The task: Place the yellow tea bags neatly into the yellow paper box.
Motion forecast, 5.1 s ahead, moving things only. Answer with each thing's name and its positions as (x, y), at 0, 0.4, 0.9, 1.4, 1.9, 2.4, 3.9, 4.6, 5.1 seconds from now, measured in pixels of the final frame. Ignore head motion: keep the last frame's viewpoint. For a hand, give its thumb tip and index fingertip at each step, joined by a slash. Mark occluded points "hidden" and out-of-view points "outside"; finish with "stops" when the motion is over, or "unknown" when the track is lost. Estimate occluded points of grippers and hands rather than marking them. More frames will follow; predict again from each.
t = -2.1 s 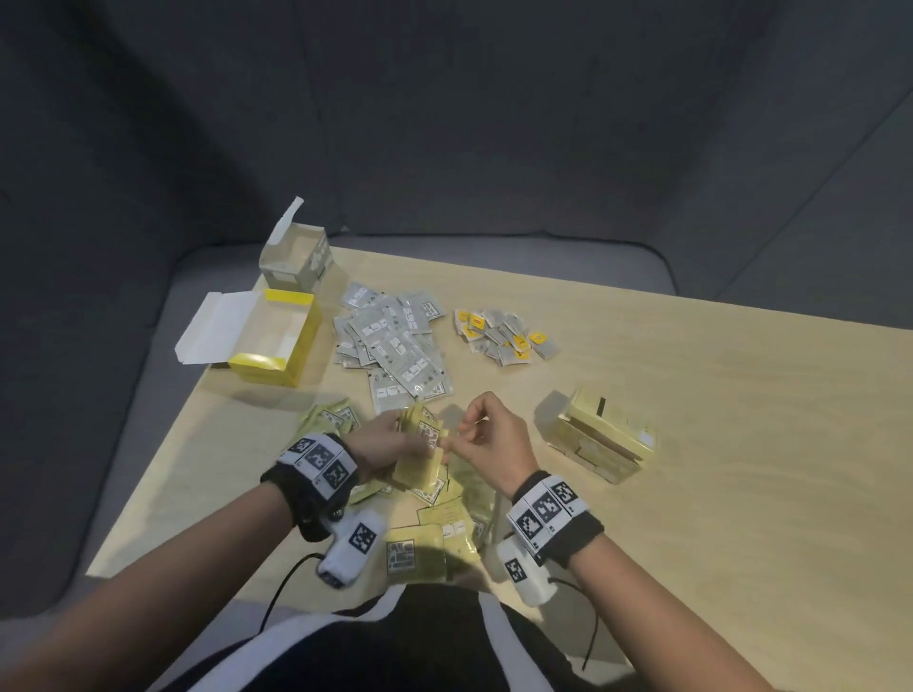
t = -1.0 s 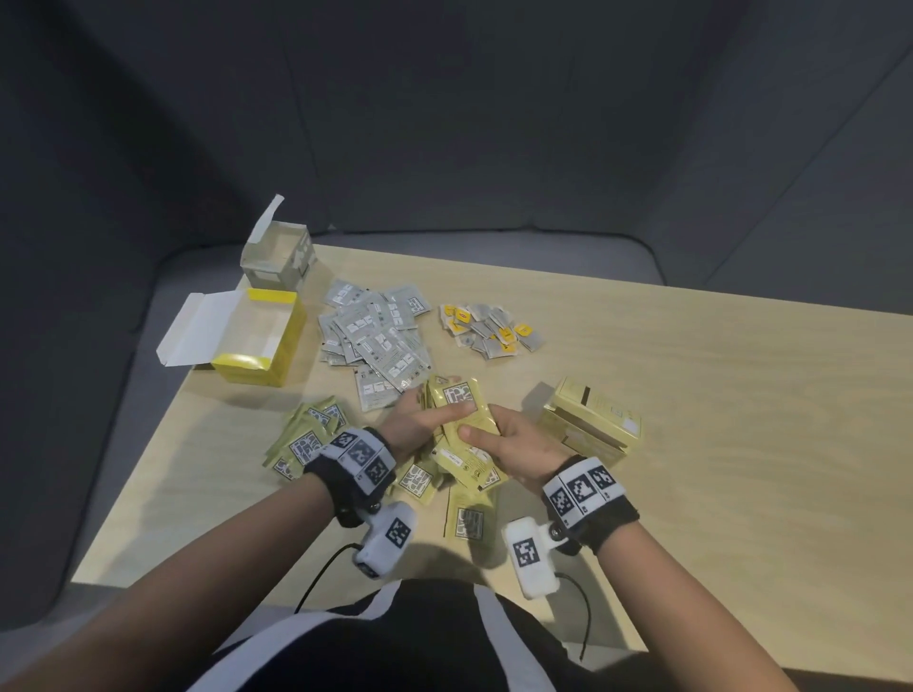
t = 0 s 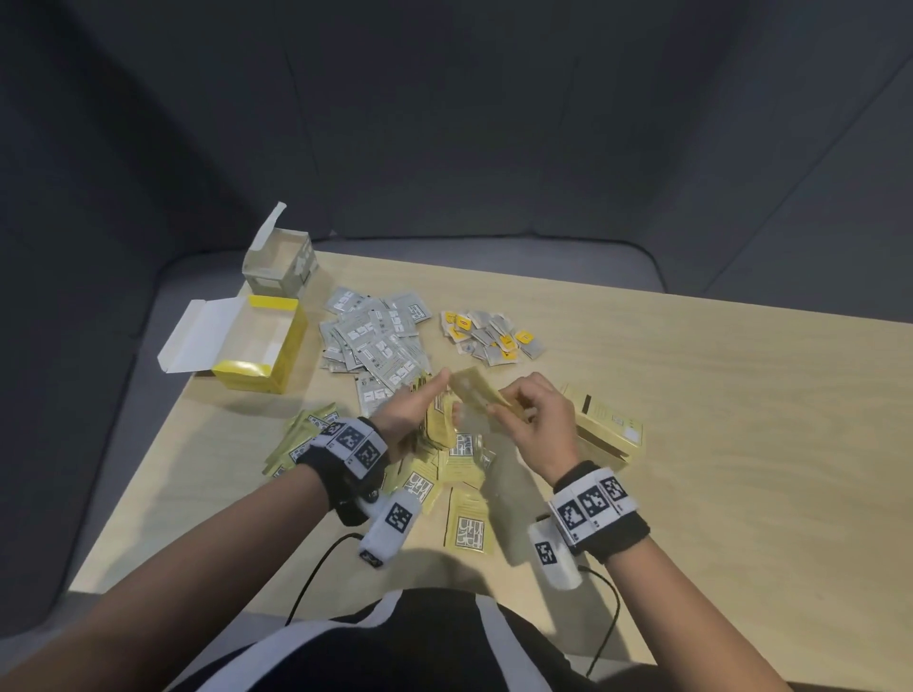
stack of yellow tea bags: (439, 419) (438, 401) (449, 405) (463, 412) (457, 431) (467, 440) (630, 459) (586, 432) (574, 451)
pale yellow paper box: (603, 429) (603, 429) (603, 429) (603, 429) (603, 429) (603, 429) (600, 421) (613, 407) (612, 439)
left hand: (457, 365)/(458, 400) (438, 385)/(442, 392) (457, 394)/(461, 384) (463, 394)/(477, 400) (480, 366)/(499, 412) (493, 393)/(510, 427) (579, 416)/(589, 387) (573, 397)/(571, 391) (574, 426)/(556, 440)
right hand: (488, 407)/(495, 405) (492, 406)/(492, 384) (501, 384)/(513, 366) (448, 441)/(470, 351) (433, 480)/(448, 387) (447, 474)/(458, 403) (631, 455)/(637, 437) (582, 436)/(587, 428) (578, 442)/(583, 438)

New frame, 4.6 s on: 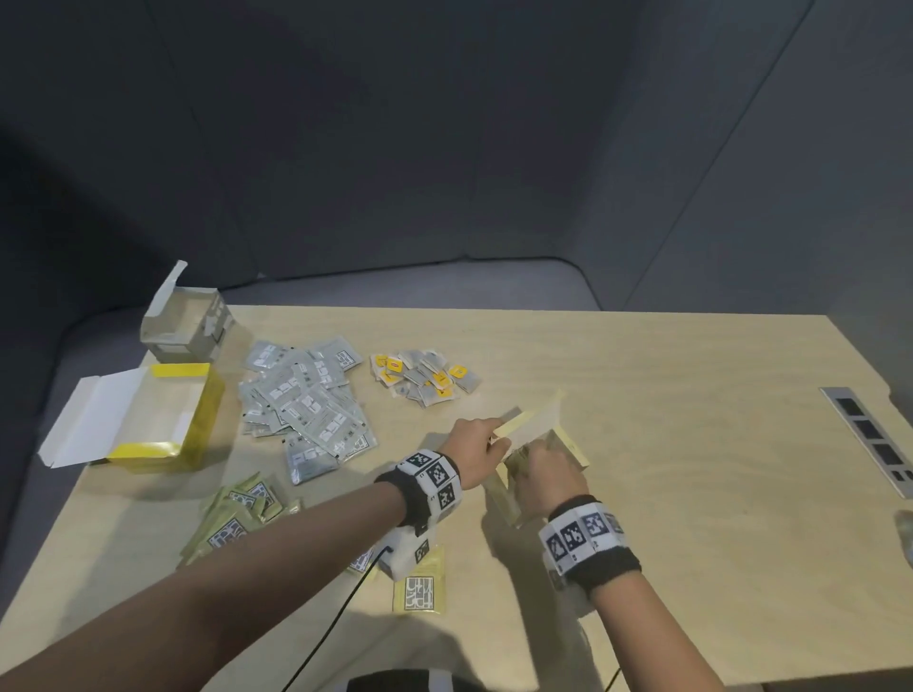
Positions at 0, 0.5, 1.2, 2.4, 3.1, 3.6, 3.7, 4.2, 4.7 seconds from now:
stack of yellow tea bags: (525, 465) (517, 486) (534, 480) (534, 480) hidden hidden hidden hidden hidden
pale yellow paper box: (539, 445) (547, 474) (569, 474) stops
stack of yellow tea bags: (235, 517) (235, 517) (235, 517) (257, 524) (381, 486) (453, 461) (458, 462) (453, 453) (466, 435)
left hand: (507, 432)/(506, 425) (512, 460)/(496, 477) (380, 503)/(390, 493) (257, 546)/(234, 519) (376, 523)/(371, 469) (453, 466)/(429, 421) (451, 464)/(426, 413) (432, 442)/(422, 391) (438, 423)/(423, 388)
right hand: (521, 470)/(526, 460) (519, 476)/(525, 469) (509, 552)/(504, 537) (494, 573)/(508, 524) (410, 492)/(417, 456) (465, 458)/(464, 448) (471, 457)/(471, 448) (478, 446)/(478, 420) (473, 432)/(491, 416)

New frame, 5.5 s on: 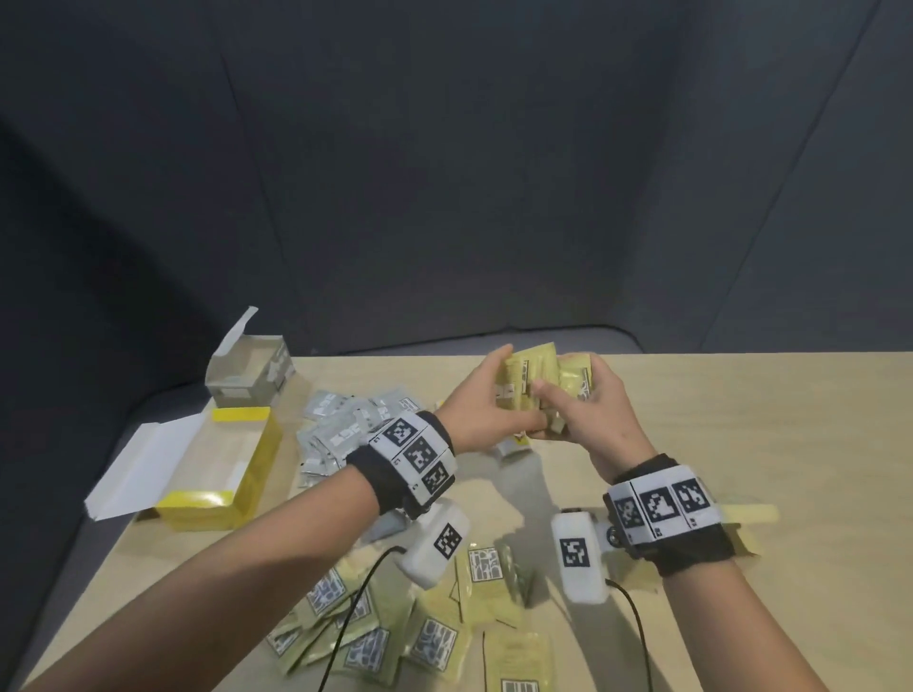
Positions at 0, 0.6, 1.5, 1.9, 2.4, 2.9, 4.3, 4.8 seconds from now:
stack of yellow tea bags: (542, 381) (510, 459) (414, 565) (415, 590) (381, 528) (407, 438) (392, 507) (366, 527)
left hand: (544, 421)/(507, 348) (472, 435)/(492, 401) (367, 550)/(367, 516) (358, 523)/(398, 519) (357, 497)/(358, 464) (376, 448)/(401, 408) (388, 469)/(396, 436) (356, 443)/(411, 503)
right hand: (534, 380)/(548, 370) (526, 458)/(535, 441) (448, 587)/(471, 561) (423, 619)/(445, 575) (388, 556)/(452, 490) (435, 426)/(435, 414) (403, 489)/(416, 492) (343, 590)/(351, 469)

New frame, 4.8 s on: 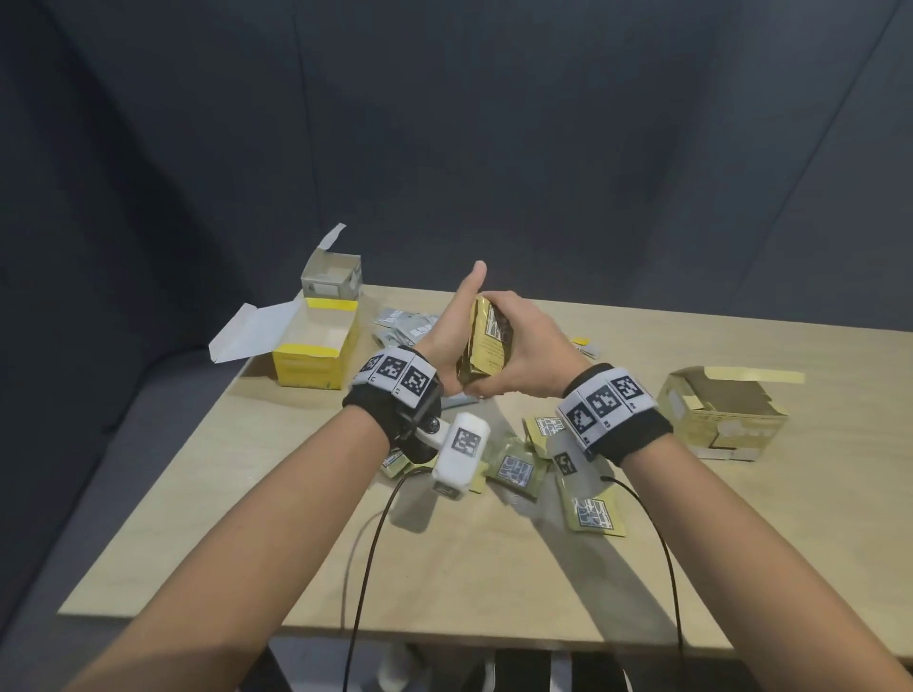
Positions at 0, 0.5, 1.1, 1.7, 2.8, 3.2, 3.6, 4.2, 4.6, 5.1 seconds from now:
stack of yellow tea bags: (485, 341) (467, 372) (479, 389) (456, 357) (435, 374) (443, 377) (444, 387) (407, 367) (325, 354) (325, 352)
yellow tea bag: (591, 507) (591, 507) (591, 507) (591, 507) (591, 512) (592, 513) (591, 520) (436, 375) hidden hidden
yellow tea bag: (546, 434) (546, 434) (550, 432) (547, 348) hidden hidden hidden hidden hidden hidden
small bunch of yellow tea bags: hidden hidden hidden (424, 470) (424, 470) (424, 470) (424, 470) (424, 470) (424, 470) (394, 440)
left hand: (490, 264)/(524, 323) (479, 344)/(493, 330) (492, 369)/(507, 352) (503, 329)/(481, 316) (445, 363)/(445, 336) (454, 365)/(451, 334) (456, 375)/(456, 343) (437, 338)/(426, 324) (336, 345)/(325, 317) (331, 344)/(323, 308)
right hand: (464, 388)/(471, 301) (509, 406)/(522, 319) (548, 455)/(538, 415) (550, 370)/(556, 337) (575, 513)/(574, 475) (578, 511)/(576, 469) (575, 511)/(594, 486) (448, 375)/(463, 384) (378, 432)/(403, 395) (412, 447)/(389, 415)

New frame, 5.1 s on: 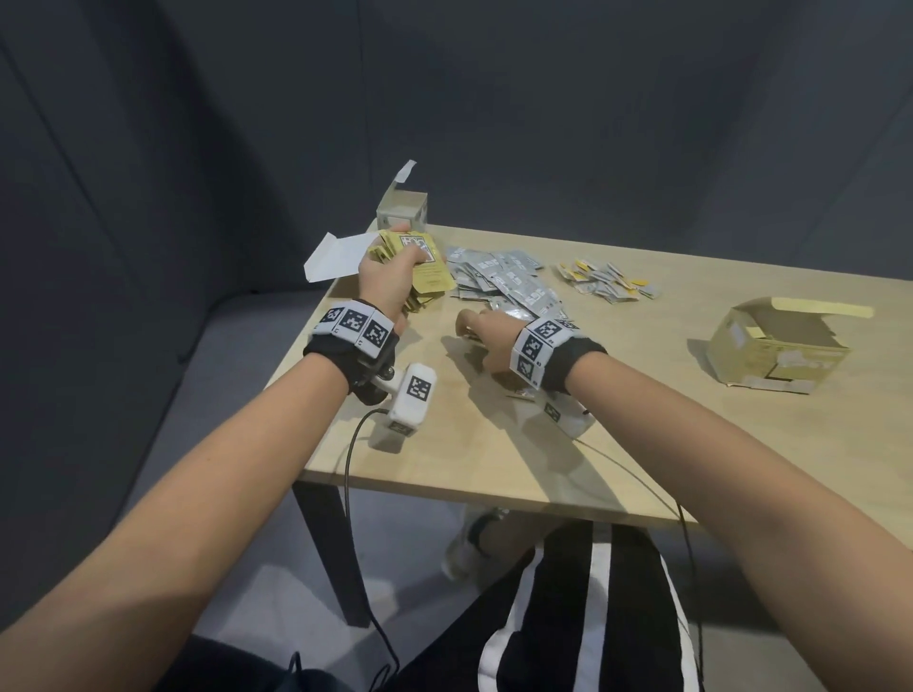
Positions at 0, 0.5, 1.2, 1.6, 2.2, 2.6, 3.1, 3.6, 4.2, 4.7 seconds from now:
stack of yellow tea bags: (418, 267) (498, 295) (565, 296) (557, 301) (562, 284) (555, 279) (553, 274) (563, 276) (549, 287) (542, 278)
small bunch of yellow tea bags: (482, 342) (557, 265) (595, 274) (597, 253) (590, 264) (611, 272) (617, 273) (613, 259) (588, 278) hidden
left hand: (425, 260)/(417, 227) (527, 242)/(509, 270) (572, 265)/(583, 277) (560, 263)/(584, 273) (572, 227)/(587, 268) (561, 289)/(561, 275) (562, 256)/(555, 233) (573, 240)/(580, 269) (566, 255)/(560, 274) (543, 265)/(552, 231)
right hand: (486, 361)/(464, 333) (561, 261)/(560, 244) (581, 299)/(582, 282) (584, 275)/(587, 257) (577, 282)/(568, 250) (584, 287)/(603, 259) (593, 278)/(597, 266) (588, 272)/(590, 254) (583, 277)/(581, 269) (553, 279)/(586, 229)

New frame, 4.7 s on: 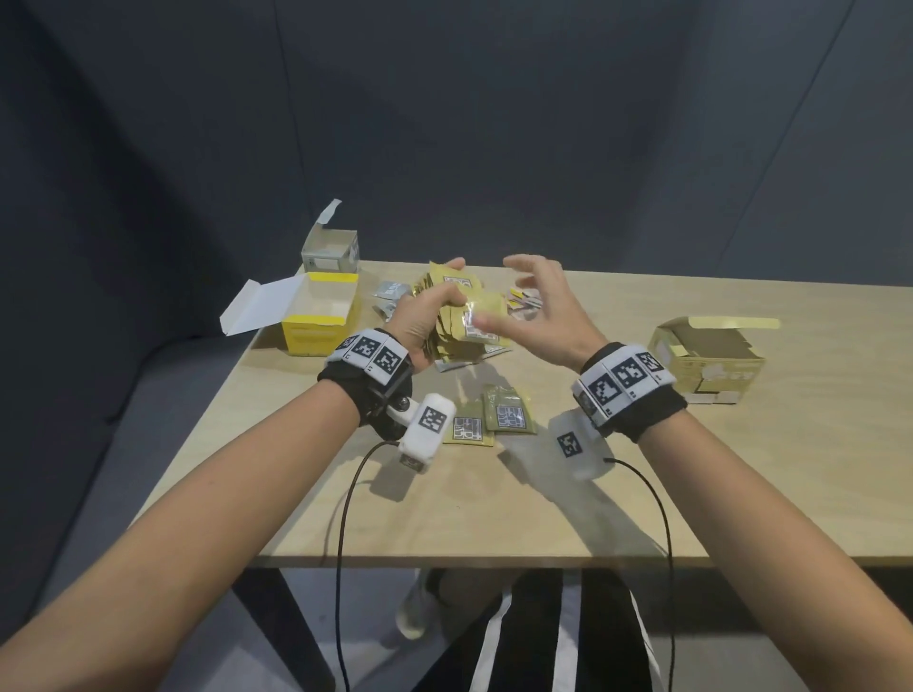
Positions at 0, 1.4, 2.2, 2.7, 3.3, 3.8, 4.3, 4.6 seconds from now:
stack of yellow tea bags: (465, 317) (511, 346) (597, 328) (709, 294) (623, 318) (608, 327) (678, 299) (757, 322)
left hand: (465, 303)/(472, 268) (534, 299)/(545, 321) (590, 291)/(599, 308) (657, 265)/(671, 300) (592, 320)/(602, 325) (584, 321)/(582, 320) (648, 301)/(641, 283) (691, 373)/(668, 299)
right hand: (472, 319)/(504, 265) (504, 386)/(512, 295) (603, 366)/(603, 294) (688, 323)/(716, 288) (674, 306)/(654, 322) (628, 340)/(630, 321) (670, 303)/(693, 274) (762, 332)/(763, 311)

